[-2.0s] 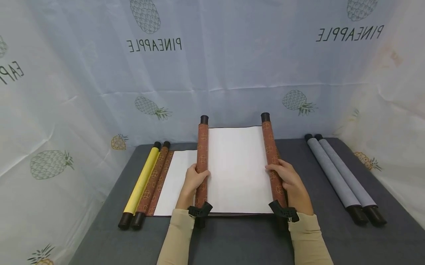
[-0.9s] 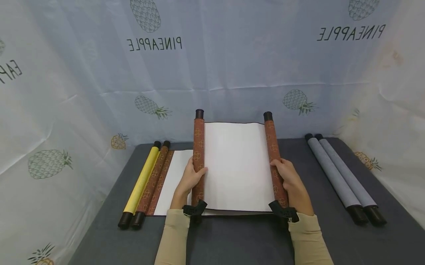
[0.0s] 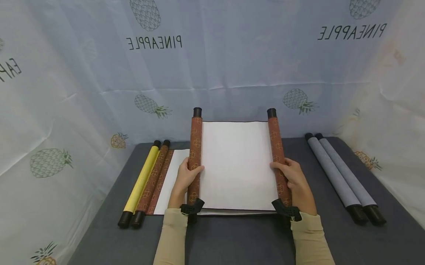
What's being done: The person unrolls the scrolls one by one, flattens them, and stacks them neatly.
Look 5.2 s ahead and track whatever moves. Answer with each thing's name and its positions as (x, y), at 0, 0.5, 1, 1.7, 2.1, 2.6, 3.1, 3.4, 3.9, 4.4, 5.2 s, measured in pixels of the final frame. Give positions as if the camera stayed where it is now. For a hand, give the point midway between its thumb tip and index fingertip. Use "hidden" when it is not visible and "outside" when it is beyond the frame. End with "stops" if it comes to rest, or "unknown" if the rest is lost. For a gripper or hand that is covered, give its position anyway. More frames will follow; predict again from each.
left hand: (199, 162) (195, 164) (189, 159) (188, 158) (186, 159) (182, 158) (178, 153) (176, 152) (180, 153) (178, 159) (180, 159)
right hand: (277, 162) (280, 160) (282, 158) (286, 160) (287, 157) (289, 156) (293, 153) (297, 153) (296, 158) (298, 161) (304, 159)

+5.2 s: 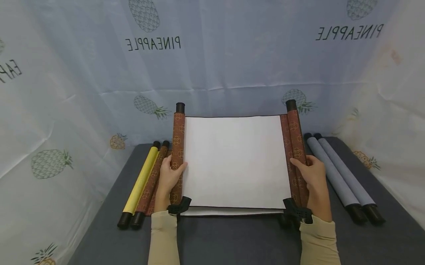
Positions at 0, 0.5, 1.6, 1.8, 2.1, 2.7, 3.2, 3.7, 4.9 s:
brown patterned scroll: (236, 161) (236, 162) (237, 164) (237, 165) (239, 165) stops
right hand: (302, 158) (305, 159) (309, 159) (309, 159) (311, 159) (315, 159) (316, 160) (319, 160) (319, 162)

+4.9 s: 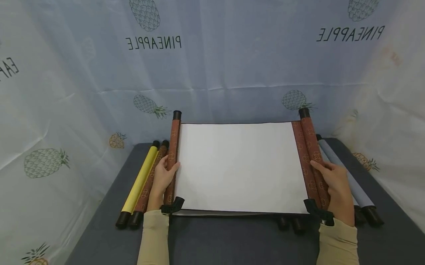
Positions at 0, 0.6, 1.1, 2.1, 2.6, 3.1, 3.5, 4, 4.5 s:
brown patterned scroll: (240, 167) (241, 167) (241, 168) (242, 169) (241, 171) (236, 177) (235, 179) (231, 179) (231, 179)
left hand: (172, 160) (170, 158) (173, 162) (167, 163) (166, 165) (165, 171) (164, 173) stops

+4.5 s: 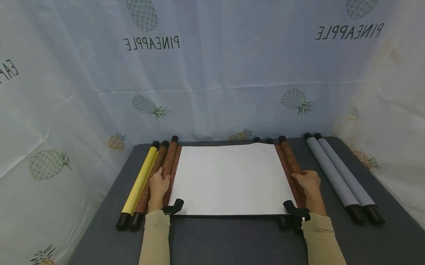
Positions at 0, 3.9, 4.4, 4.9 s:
gray scroll: (341, 174) (333, 175) (321, 174) (300, 161)
left hand: (161, 173) (177, 167) (179, 167) (186, 168)
right hand: (301, 176) (346, 190) (345, 187) (312, 174)

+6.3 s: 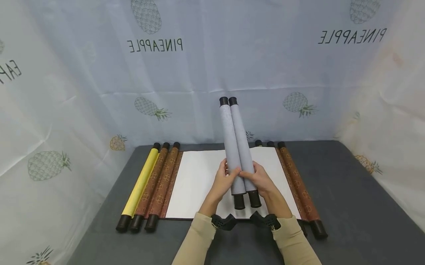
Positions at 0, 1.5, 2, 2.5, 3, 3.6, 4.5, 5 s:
left hand: (234, 162) (225, 157) (226, 162) (227, 164) (228, 165) (220, 160) (221, 162) (219, 163)
right hand: (240, 168) (238, 169) (239, 170) (240, 168) (245, 166) (249, 166) (251, 166) (253, 166)

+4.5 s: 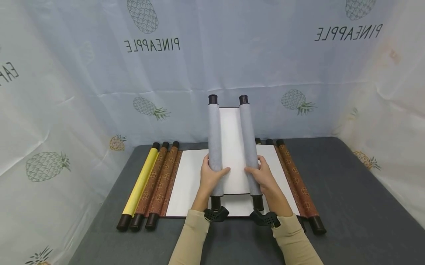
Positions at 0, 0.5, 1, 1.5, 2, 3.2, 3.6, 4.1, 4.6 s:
left hand: (220, 160) (218, 162) (218, 163) (213, 161) (213, 161) (213, 163) (211, 162) (210, 162) (208, 165)
right hand: (250, 164) (252, 164) (256, 165) (257, 165) (261, 165) (265, 165) (267, 165) stops

